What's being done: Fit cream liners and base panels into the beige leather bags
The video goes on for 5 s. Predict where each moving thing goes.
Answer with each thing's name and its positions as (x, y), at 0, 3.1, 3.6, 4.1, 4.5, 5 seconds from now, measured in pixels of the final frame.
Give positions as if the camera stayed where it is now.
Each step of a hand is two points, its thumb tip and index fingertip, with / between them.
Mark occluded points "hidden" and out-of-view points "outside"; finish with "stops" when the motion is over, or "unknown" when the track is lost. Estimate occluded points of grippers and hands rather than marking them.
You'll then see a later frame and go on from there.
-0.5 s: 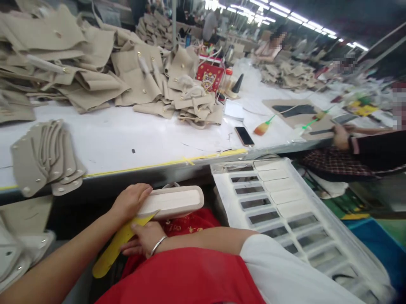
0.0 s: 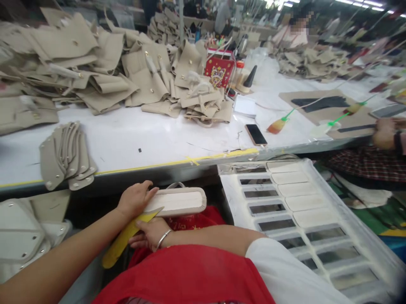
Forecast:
beige studded base panel: hidden outside (162, 212) (164, 201) stops
beige leather bag: (173, 203) (172, 191) stops
left hand: (155, 186)/(154, 184) outside (134, 218)/(135, 210) (144, 202)/(142, 197) (146, 203)/(143, 198) (141, 199)/(141, 196)

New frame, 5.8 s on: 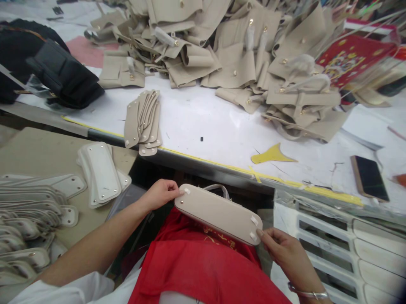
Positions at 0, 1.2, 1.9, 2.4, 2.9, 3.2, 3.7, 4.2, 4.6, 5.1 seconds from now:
left hand: (185, 192)/(177, 198) (250, 248)/(261, 222) (257, 250)/(264, 222) (256, 250)/(260, 222) (258, 236)/(260, 219) (258, 237)/(261, 219) (178, 197)/(173, 200) (179, 193)/(174, 198) (180, 193)/(176, 198) (191, 197)/(185, 205)
right hand: (257, 229)/(264, 245) (266, 238)/(265, 246) (268, 239)/(268, 247) (266, 239)/(266, 246) (265, 238)/(265, 246) (267, 239)/(269, 248) (262, 228)/(270, 221) (180, 217)/(188, 185) (185, 223)/(193, 185) (198, 226)/(206, 194)

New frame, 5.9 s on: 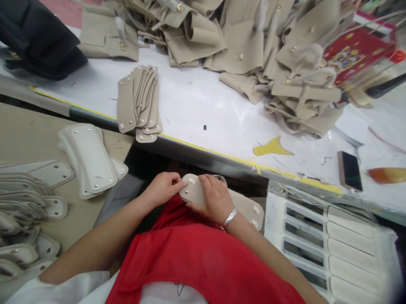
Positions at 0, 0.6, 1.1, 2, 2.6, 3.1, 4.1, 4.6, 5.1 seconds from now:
left hand: (187, 183)/(180, 190) (186, 183)/(179, 189) (185, 184)/(177, 189) (184, 184)/(177, 190) (185, 185)/(177, 187) (184, 185)/(177, 187) (187, 188)/(176, 188) (191, 186)/(186, 178) (207, 210)/(215, 187)
right hand: (190, 205)/(198, 179) (184, 202)/(194, 174) (182, 200)/(192, 173) (181, 198)/(188, 175) (183, 203)/(193, 173) (187, 204)/(196, 175) (182, 197)/(190, 176) (214, 217)/(222, 188) (222, 220)/(232, 190)

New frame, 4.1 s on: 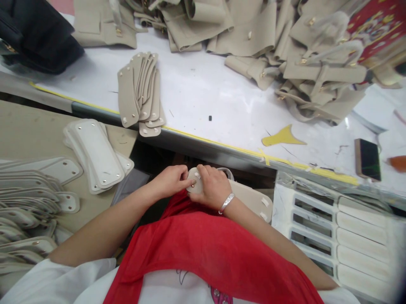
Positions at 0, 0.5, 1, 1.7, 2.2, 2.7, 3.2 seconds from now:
left hand: (194, 182)/(184, 182) (199, 180)/(193, 172) (215, 203)/(223, 180) (225, 208)/(225, 179) (224, 210)/(226, 173) (223, 205)/(219, 177) (221, 188)/(219, 178)
right hand: (190, 191)/(197, 170) (223, 211)/(230, 182) (232, 214)/(241, 183) (237, 206)/(245, 188) (233, 207)/(241, 185) (226, 195)/(233, 185) (246, 200)/(252, 191)

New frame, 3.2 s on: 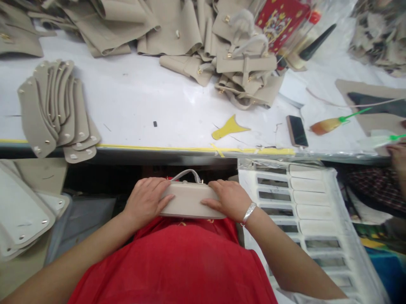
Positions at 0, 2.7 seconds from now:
beige studded base panel: (188, 200) (195, 213)
beige leather bag: (188, 181) (187, 209)
left hand: (173, 196)/(171, 186) (210, 228)/(214, 195)
right hand: (200, 200)/(208, 188) (230, 208)/(225, 201)

